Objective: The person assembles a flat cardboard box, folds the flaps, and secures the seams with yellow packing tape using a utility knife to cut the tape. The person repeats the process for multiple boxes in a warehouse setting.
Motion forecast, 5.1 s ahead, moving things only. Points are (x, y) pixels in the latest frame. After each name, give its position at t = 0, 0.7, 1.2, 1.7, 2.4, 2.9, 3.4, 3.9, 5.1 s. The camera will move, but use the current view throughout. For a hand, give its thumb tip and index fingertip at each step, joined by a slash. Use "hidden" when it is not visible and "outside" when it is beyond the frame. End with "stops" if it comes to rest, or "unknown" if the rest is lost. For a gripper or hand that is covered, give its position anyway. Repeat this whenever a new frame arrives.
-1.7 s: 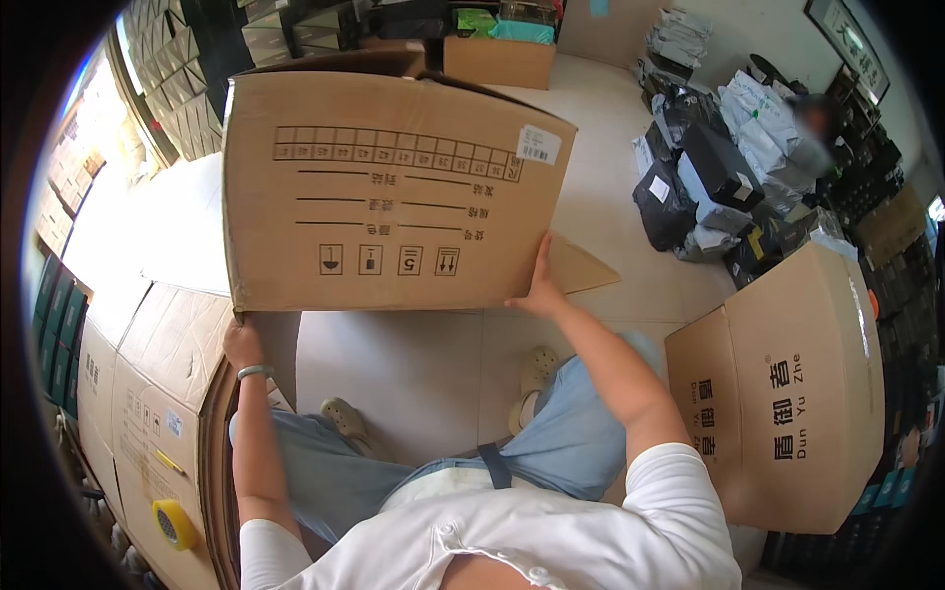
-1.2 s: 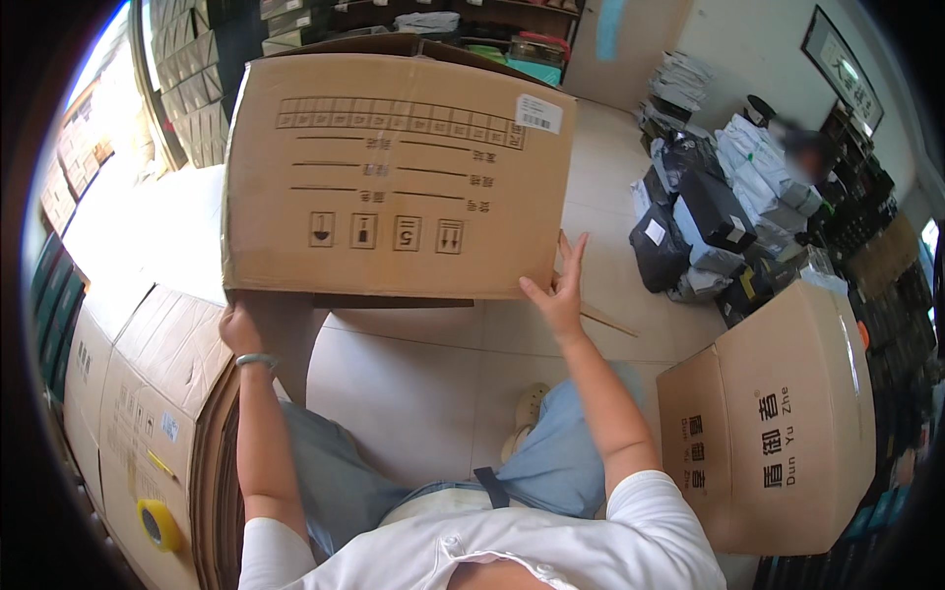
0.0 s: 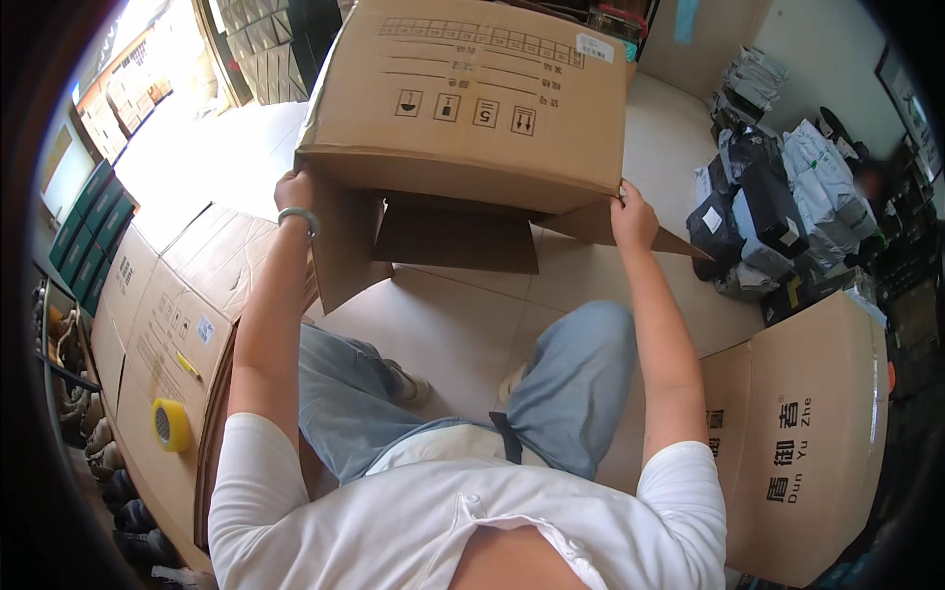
brown cardboard box: (465, 125) (450, 124) (456, 176) (419, 138) (493, 243) (468, 263) (470, 276) (477, 281) (487, 268)
left hand: (305, 166)/(306, 177) (318, 178)/(330, 172) (351, 274)/(363, 265) (360, 265)/(372, 255) (388, 344)/(381, 354) (356, 320)/(328, 295) (388, 382)/(371, 312) (385, 380)/(373, 319) (400, 346)/(401, 320)
right hand: (611, 195)/(621, 182) (604, 223)/(614, 206) (616, 252)/(614, 250) (583, 157)/(580, 157) (585, 358)/(588, 358) (578, 314)/(612, 289) (559, 383)/(584, 310) (560, 393)/(577, 323) (576, 372)/(587, 320)

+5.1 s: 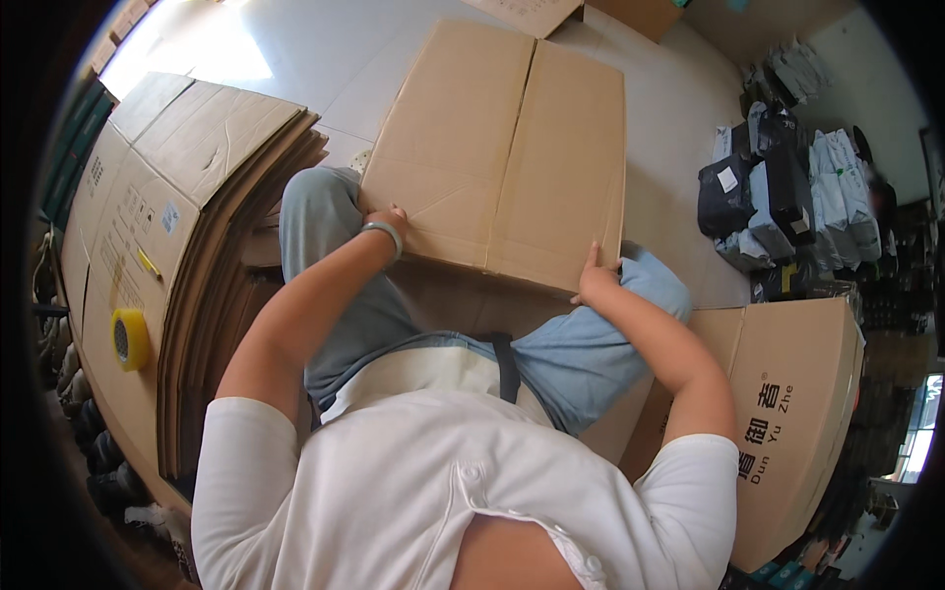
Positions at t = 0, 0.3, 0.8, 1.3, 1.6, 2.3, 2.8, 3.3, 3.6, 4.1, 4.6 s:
brown cardboard box: (505, 165) (498, 157) (487, 158) stops
yellow packing tape roll: (130, 339) (130, 339) (126, 335) (281, 246) (423, 252) (474, 304) (472, 316) stops
left hand: (392, 238)/(396, 209) (415, 266)/(409, 263) (145, 328)/(126, 331) (315, 297)/(293, 280) (452, 326)/(428, 299) (494, 296)/(489, 305) (488, 317)/(486, 326) stops
right hand: (577, 295)/(598, 244) (569, 283)/(578, 268) (530, 238)/(533, 220) (444, 277)/(457, 220) (442, 302)/(457, 228) (511, 223)/(517, 223) (483, 248)/(495, 241) (482, 252)/(494, 242) (494, 244)/(511, 223) (466, 275)/(465, 235) (498, 298)/(478, 265)

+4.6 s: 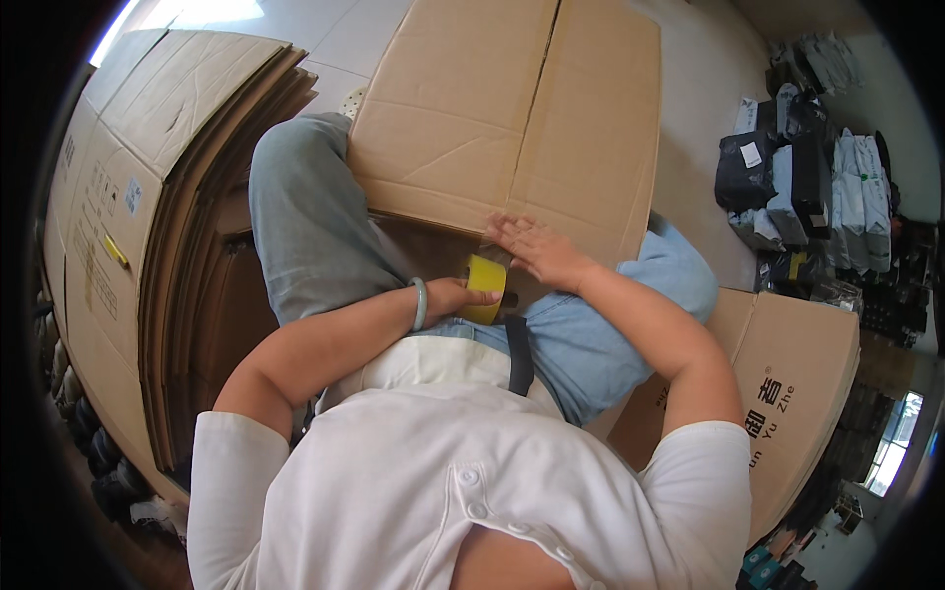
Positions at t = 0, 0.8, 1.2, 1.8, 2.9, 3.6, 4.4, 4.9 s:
brown cardboard box: (514, 125) (511, 97) (509, 100) (506, 81) stops
yellow packing tape roll: (483, 289) (488, 245) (494, 240) (516, 233) (533, 248) (484, 255) (478, 261) (477, 259)
yellow utility knife: (117, 251) (117, 251) (117, 251) (117, 251) (130, 227) (519, 182) (527, 222) (530, 224)
left hand: (502, 295)/(500, 301) (502, 245)/(502, 255) (506, 230)/(506, 240) (528, 218)/(492, 216) (567, 222)/(559, 207) (500, 224)/(499, 226) (492, 225)/(490, 233) (493, 226)/(491, 232)
right hand: (510, 266)/(490, 228) (515, 207)/(476, 203) (529, 216)/(488, 208) (487, 195)/(447, 170) (153, 220)/(147, 213) (534, 200)/(552, 225) (535, 231)/(546, 228) (541, 233)/(550, 230)

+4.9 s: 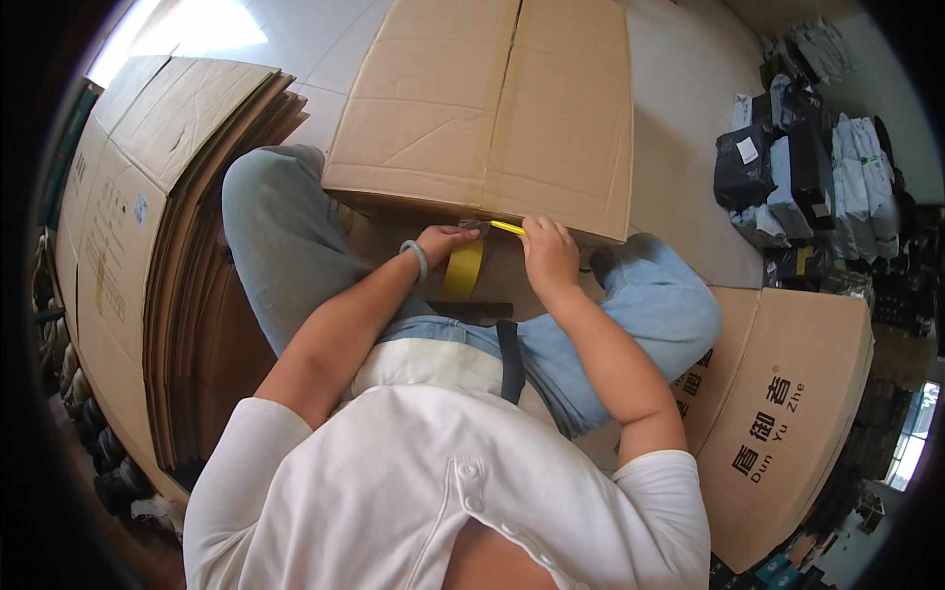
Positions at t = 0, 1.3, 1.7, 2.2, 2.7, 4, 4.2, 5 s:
brown cardboard box: (490, 115) (499, 81) (540, 75) (526, 52) (574, 70) (575, 90) (579, 88) (523, 87)
yellow packing tape roll: (464, 267) (404, 253) (390, 233) (406, 235) (415, 222) (457, 232) (453, 227) (463, 235)
yellow utility knife: (508, 227) (573, 208) (589, 184) (627, 132) (640, 112) (700, 122) (702, 124) (654, 93)
left hand: (478, 233)/(477, 240) (410, 253)/(415, 252) (384, 223)/(390, 223) (407, 240)/(416, 236) (416, 232)/(425, 226) (454, 248)/(464, 243) (454, 243)/(464, 239) (444, 258)/(459, 252)
right hand: (523, 237)/(531, 233) (517, 173)/(535, 204) (550, 138)/(554, 187) (600, 132)/(611, 147) (603, 113)/(633, 141) (690, 143)/(702, 150) (685, 140)/(692, 153) (636, 116)/(649, 118)

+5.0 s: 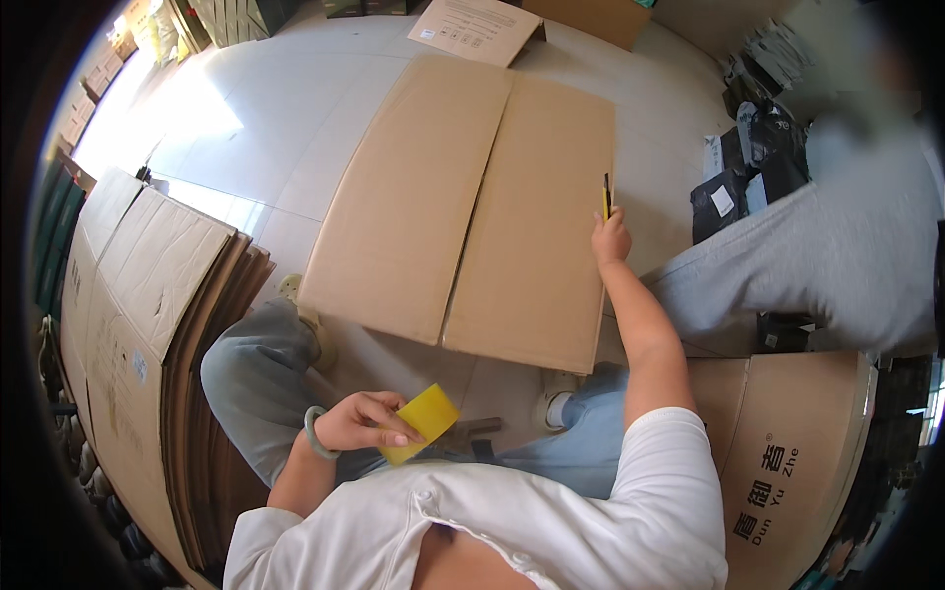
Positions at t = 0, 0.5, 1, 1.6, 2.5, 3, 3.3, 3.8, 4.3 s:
brown cardboard box: (472, 218) (436, 280) (409, 314) (392, 302) stops
yellow packing tape roll: (418, 423) (391, 461) (348, 494) (366, 465) (367, 449) (397, 449) (402, 452) (423, 423) (424, 430)
yellow utility knife: (607, 201) (564, 258) (537, 325) (469, 311) (457, 294) stops
left hand: (404, 447)/(417, 438) (384, 482)/(398, 472) (342, 511)/(353, 500) (363, 461)/(371, 447) (371, 449)/(376, 434) (407, 437)/(412, 419) (417, 446)/(414, 428) (440, 457)/(428, 416) (436, 431)/(434, 424)
right hand: (596, 214)/(610, 213) (574, 273)/(585, 269) (523, 330)/(548, 331) (476, 320)/(497, 305) (413, 365)/(415, 324) (397, 453)/(397, 419) (412, 439)/(409, 430) (428, 399)/(424, 388) (420, 378)/(420, 373)

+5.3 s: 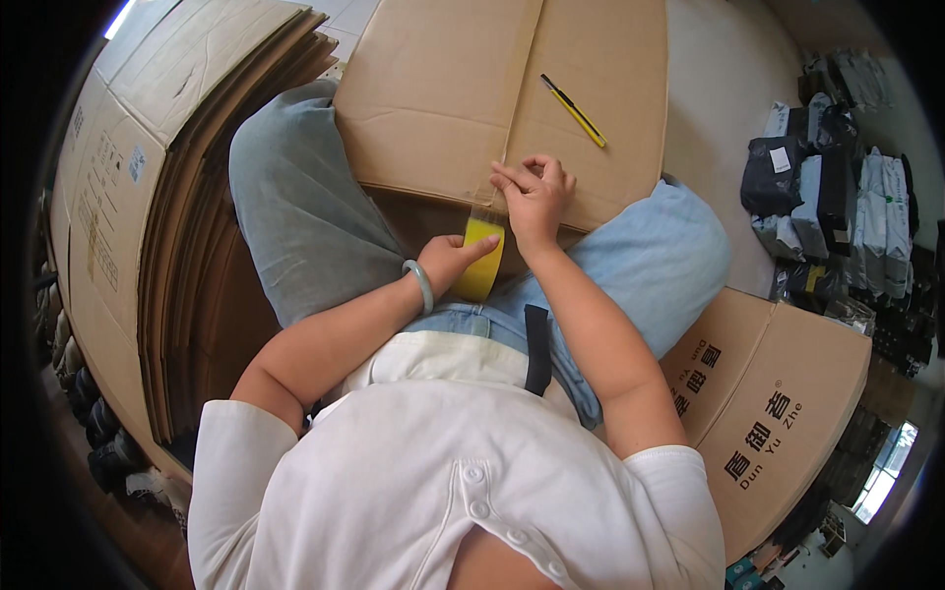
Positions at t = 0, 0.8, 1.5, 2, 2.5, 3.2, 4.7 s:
brown cardboard box: (505, 103) (505, 103) (505, 103) (505, 103) (507, 65) stops
yellow packing tape roll: (478, 258) (479, 257) (478, 253) (478, 250) (489, 215) (478, 229) (479, 233)
yellow utility knife: (574, 112) (574, 112) (574, 112) (574, 112) (574, 112) (574, 112) (535, 182)
left hand: (494, 240)/(482, 258) (495, 246)/(483, 261) (494, 252)/(486, 256) (493, 242)/(488, 247) (500, 225)/(498, 225) (491, 208)/(482, 219) (494, 187)/(502, 196)
right hand: (498, 179)/(502, 164) (480, 209)/(477, 165) (501, 215)/(480, 184) (516, 221)/(476, 212) (521, 186)/(484, 176) (525, 178)/(486, 164) (558, 194)/(552, 181)

